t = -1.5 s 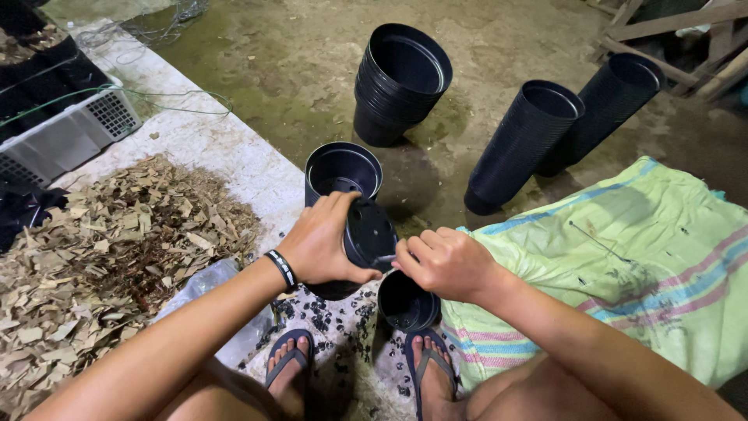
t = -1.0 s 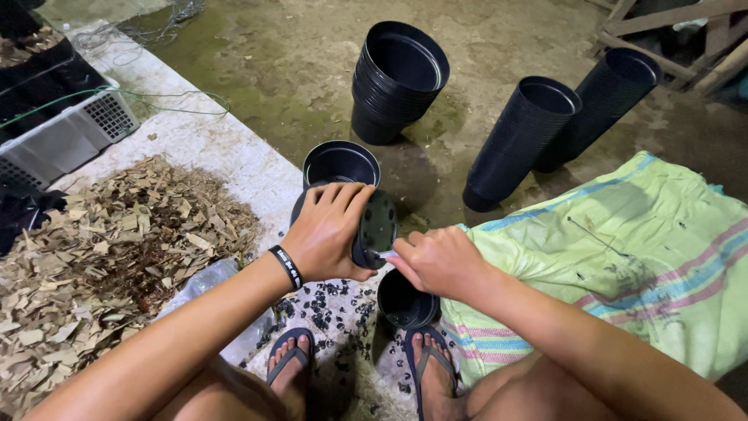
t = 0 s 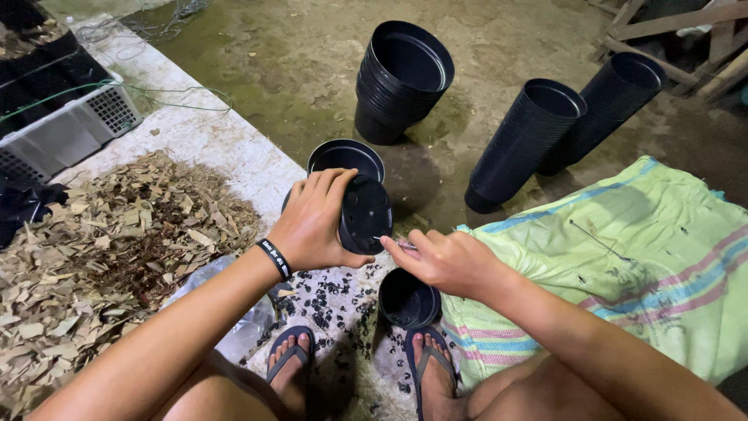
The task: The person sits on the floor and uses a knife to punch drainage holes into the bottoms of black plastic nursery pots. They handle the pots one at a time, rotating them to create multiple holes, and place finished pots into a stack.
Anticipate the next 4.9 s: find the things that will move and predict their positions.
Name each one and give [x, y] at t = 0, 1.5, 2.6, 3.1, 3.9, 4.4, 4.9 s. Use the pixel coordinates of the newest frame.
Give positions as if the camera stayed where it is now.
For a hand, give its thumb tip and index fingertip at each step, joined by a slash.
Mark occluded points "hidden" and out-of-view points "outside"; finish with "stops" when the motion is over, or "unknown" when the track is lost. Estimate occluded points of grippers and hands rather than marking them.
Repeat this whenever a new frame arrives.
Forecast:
black plastic nursery pot: [352, 214] [350, 196] [352, 179] [352, 168] [351, 194] [356, 205] [360, 205]
small knife: [403, 246] [404, 244] [398, 234] [403, 227] [403, 232] stops
left hand: [369, 260]/[354, 168] [366, 249]/[358, 165] [369, 220]/[367, 172] [377, 218]/[369, 169] [367, 241]/[335, 145] [374, 249]/[346, 157] [379, 250]/[350, 158]
right hand: [415, 254]/[385, 236] [398, 241]/[388, 228] [407, 229]/[392, 239] [411, 220]/[392, 235] [415, 249]/[406, 230] [409, 246]/[412, 231] [404, 246]/[409, 221]

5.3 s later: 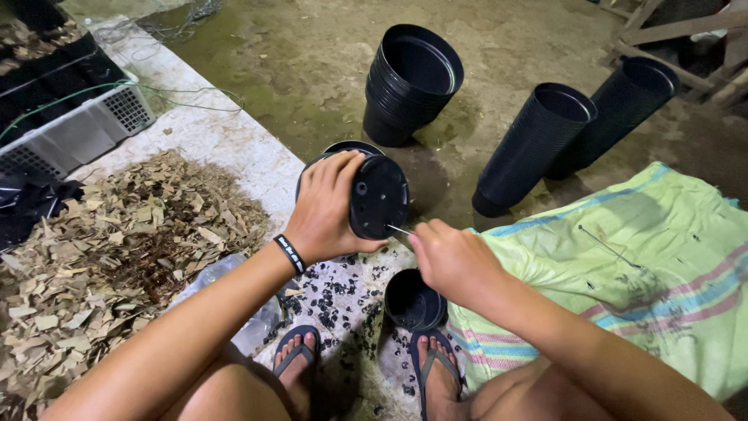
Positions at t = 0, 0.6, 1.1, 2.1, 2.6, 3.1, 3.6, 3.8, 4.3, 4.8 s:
black plastic nursery pot: [362, 196] [366, 185] [334, 149] [352, 174] stops
small knife: [409, 234] [449, 199] [448, 206] [441, 213] [435, 216] [433, 218] stops
black plastic nursery pot: [414, 301] [414, 301] [414, 301] [416, 301] [415, 301] [413, 305] [406, 309] [407, 308] [405, 312] [403, 312]
left hand: [382, 242]/[359, 153] [380, 234]/[344, 139] [367, 203]/[383, 141] [420, 337]/[418, 334] [417, 335]/[412, 335] [414, 343]/[415, 346] [418, 338]/[419, 337] [418, 337]/[419, 337] [414, 349]/[416, 349] [419, 346]/[411, 346]
right hand: [411, 239]/[425, 243] [445, 209]/[439, 228] [434, 216]/[438, 224] [425, 225]/[438, 232] [419, 227]/[432, 234] [417, 229]/[434, 235] [415, 231]/[428, 239] [416, 232]/[429, 240] stops

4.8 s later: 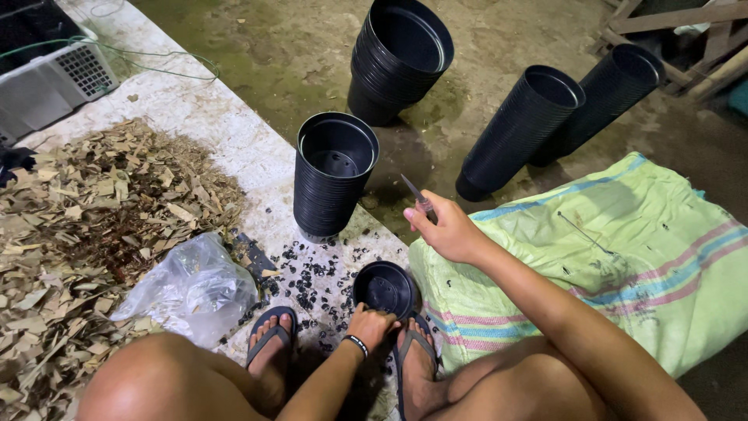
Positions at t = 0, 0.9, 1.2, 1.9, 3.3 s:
small knife: [421, 200] [423, 201] [425, 203] [451, 222] [460, 218]
black plastic nursery pot: [383, 291] [388, 290] [382, 284] [437, 256] [438, 253]
left hand: [398, 324]/[389, 324] [380, 321]/[383, 323] [385, 312]/[385, 314] [420, 237]/[423, 251] [418, 244]/[423, 251]
right hand: [407, 212]/[421, 219] [408, 212]/[421, 219] [413, 215]/[425, 222] [437, 278]/[455, 228] [441, 268]/[460, 230]

